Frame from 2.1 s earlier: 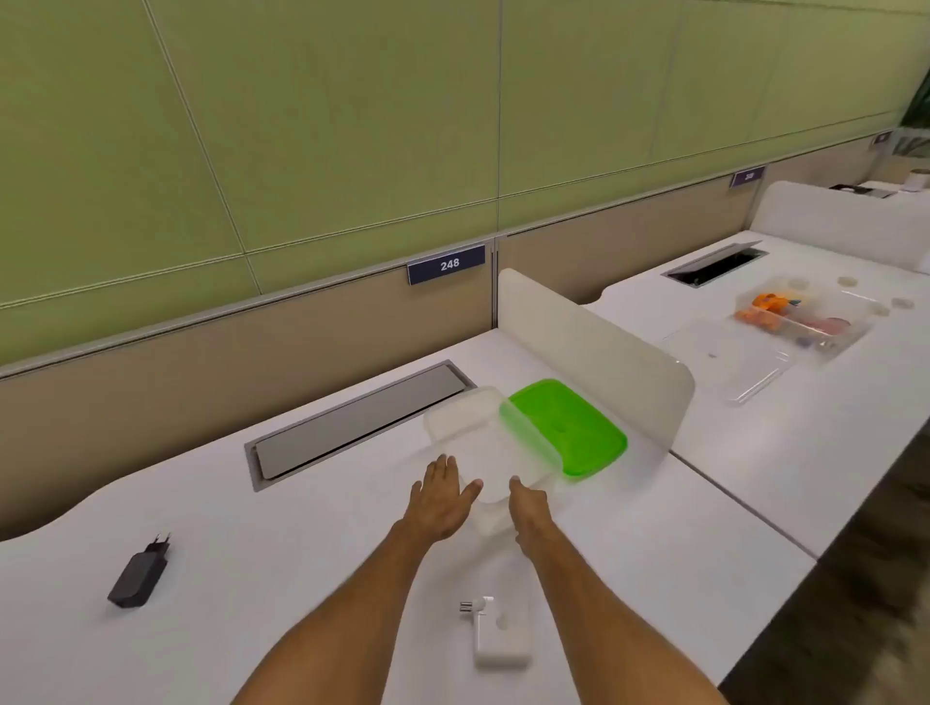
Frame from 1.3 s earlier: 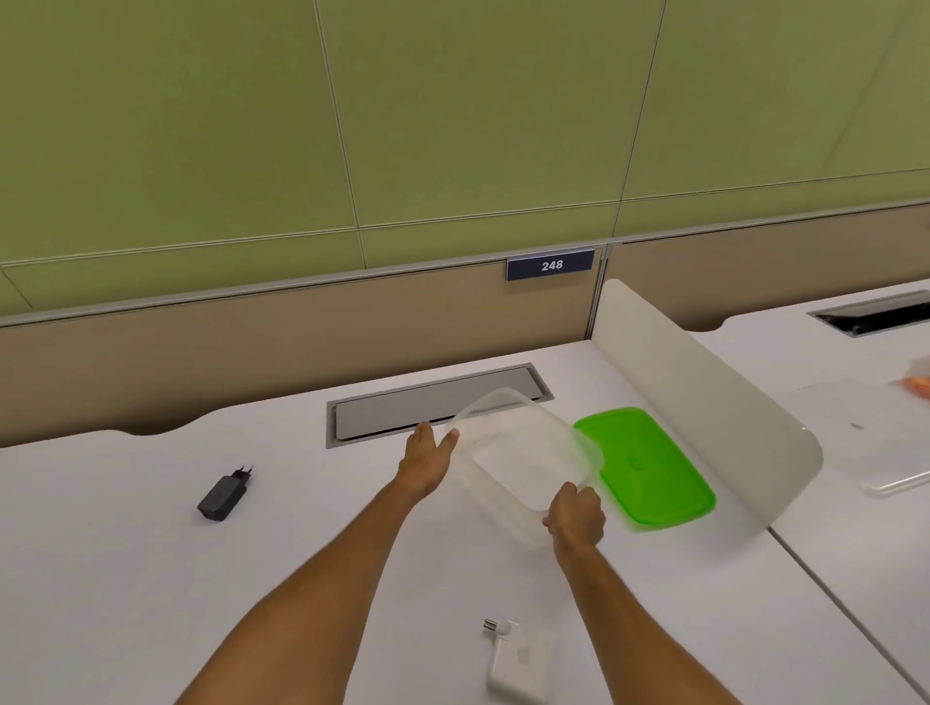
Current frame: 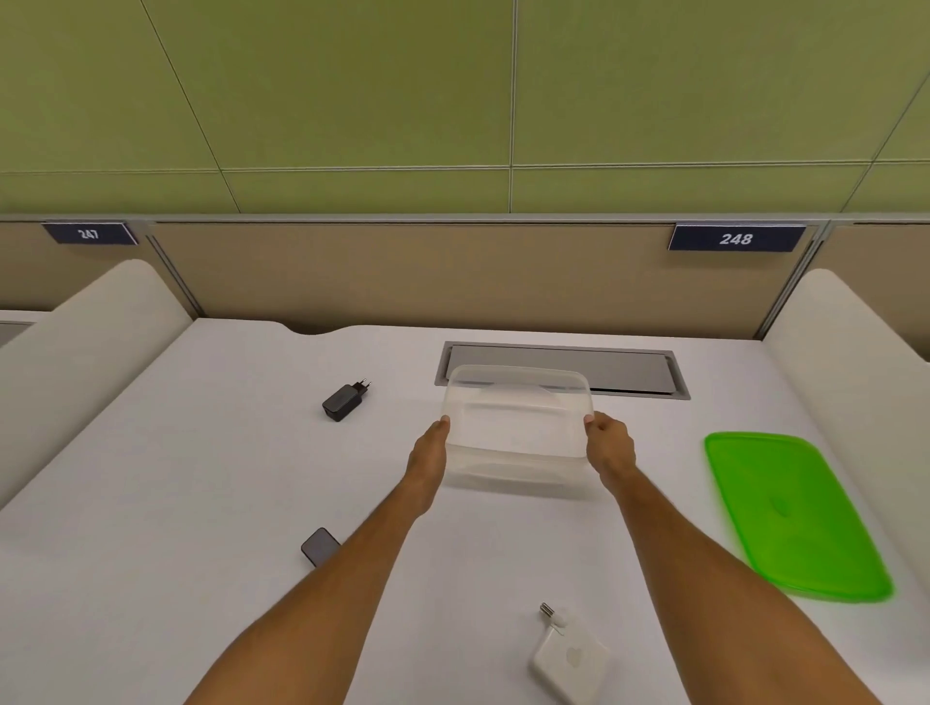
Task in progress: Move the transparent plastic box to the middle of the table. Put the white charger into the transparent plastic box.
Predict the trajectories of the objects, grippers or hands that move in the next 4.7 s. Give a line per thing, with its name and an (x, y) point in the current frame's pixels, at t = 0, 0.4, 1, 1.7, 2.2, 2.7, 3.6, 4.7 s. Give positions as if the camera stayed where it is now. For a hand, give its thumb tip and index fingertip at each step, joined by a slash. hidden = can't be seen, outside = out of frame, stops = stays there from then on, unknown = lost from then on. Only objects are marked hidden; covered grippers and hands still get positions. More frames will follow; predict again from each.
white charger: (568, 658) (568, 658) (568, 658) (568, 658) (554, 651) (508, 482) (538, 436) (551, 435)
left hand: (443, 420)/(445, 425) (443, 425)/(438, 425) (455, 524)/(443, 496) (456, 560)/(445, 518) stops
right hand: (592, 417)/(581, 428) (589, 416)/(589, 417) (583, 483)/(590, 480) (523, 684)/(545, 574) (554, 694)/(548, 602) (497, 517)/(499, 445) (532, 447)/(536, 424) (298, 570)/(325, 524)

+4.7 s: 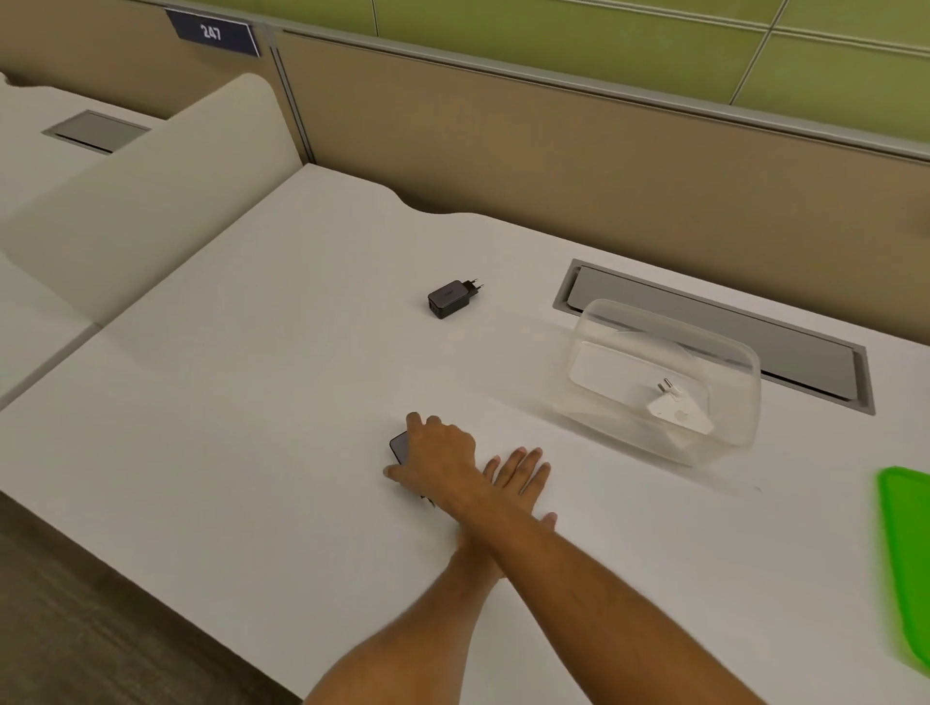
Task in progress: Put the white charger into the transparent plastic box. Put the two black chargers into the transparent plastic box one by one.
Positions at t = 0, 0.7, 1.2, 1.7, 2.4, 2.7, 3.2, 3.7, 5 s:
black charger: (405, 452) (432, 428) (578, 325) (616, 375) (598, 383) stops
black charger: (450, 298) (450, 298) (450, 298) (450, 298) (450, 298) (450, 298) (450, 298) (448, 299) (513, 261)
right hand: (385, 466)/(416, 427) (437, 439)/(448, 421) (585, 310)/(575, 313) (611, 355)/(610, 361) (603, 366)/(610, 374) (590, 302)/(587, 308) (479, 322)/(476, 302) (453, 322)/(427, 288) (510, 259)/(517, 227)

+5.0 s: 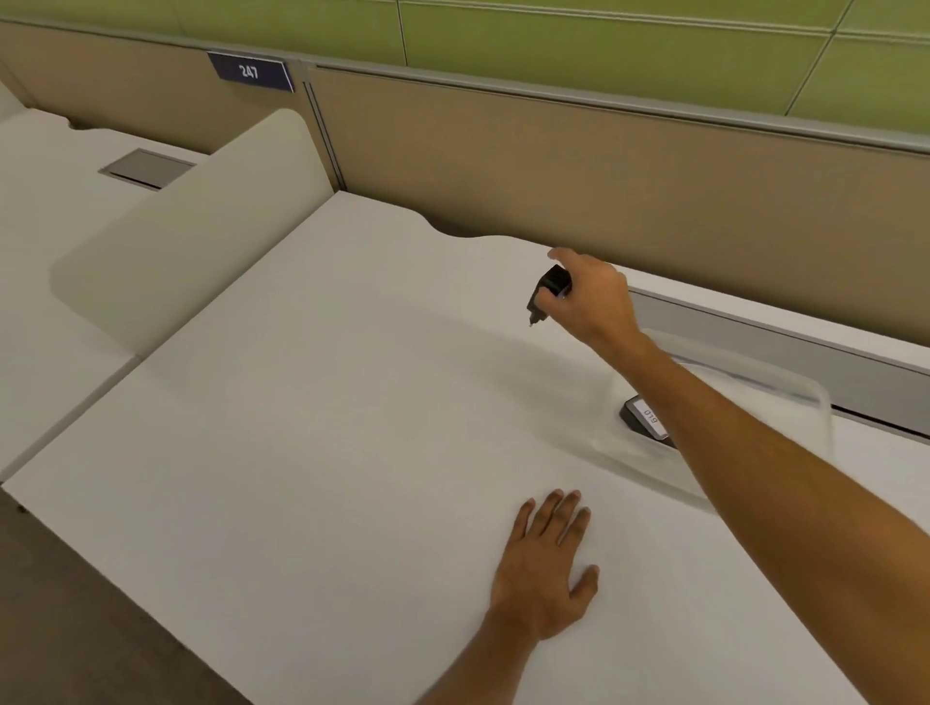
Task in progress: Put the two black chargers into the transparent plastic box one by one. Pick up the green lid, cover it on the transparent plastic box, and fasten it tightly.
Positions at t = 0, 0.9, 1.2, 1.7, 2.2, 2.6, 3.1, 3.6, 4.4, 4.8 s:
black charger: (549, 291) (692, 386) (674, 396) stops
green lid: outside outside outside outside outside outside outside outside (914, 464) (820, 404)
left hand: (592, 566)/(583, 510) (594, 566)/(588, 509) (594, 566)/(588, 509) (593, 565)/(587, 509) (595, 572)/(587, 510) (597, 575)/(586, 509) (593, 560)/(587, 501) (650, 476)/(624, 416) (677, 389)/(683, 361) (646, 377)/(626, 335)
right hand: (546, 291)/(554, 255) (700, 406)/(706, 376) (686, 421)/(697, 404) (783, 407)/(792, 389) outside outside outside outside outside outside

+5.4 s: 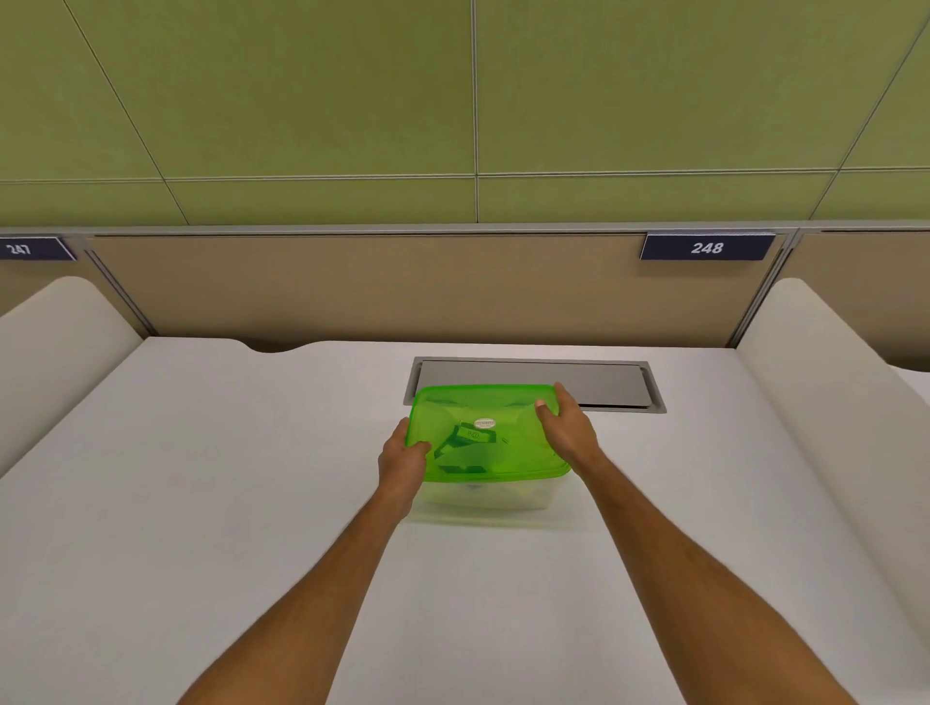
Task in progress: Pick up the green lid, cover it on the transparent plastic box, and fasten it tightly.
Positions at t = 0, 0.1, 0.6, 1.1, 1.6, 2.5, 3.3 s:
green lid: (488, 432) (488, 434) (486, 434) (487, 437) (485, 440) (487, 447) (496, 449)
left hand: (424, 447)/(413, 422) (422, 447)/(411, 420) (421, 436)/(413, 416) (419, 430)/(412, 418) (428, 380)/(425, 387) (427, 378)/(429, 396) (426, 376)/(430, 396)
right hand: (540, 402)/(557, 385) (540, 407)/(556, 389) (537, 404)/(557, 386) (544, 405)/(564, 421) (543, 404)/(565, 418) (540, 404)/(565, 410) (542, 384)/(548, 395)

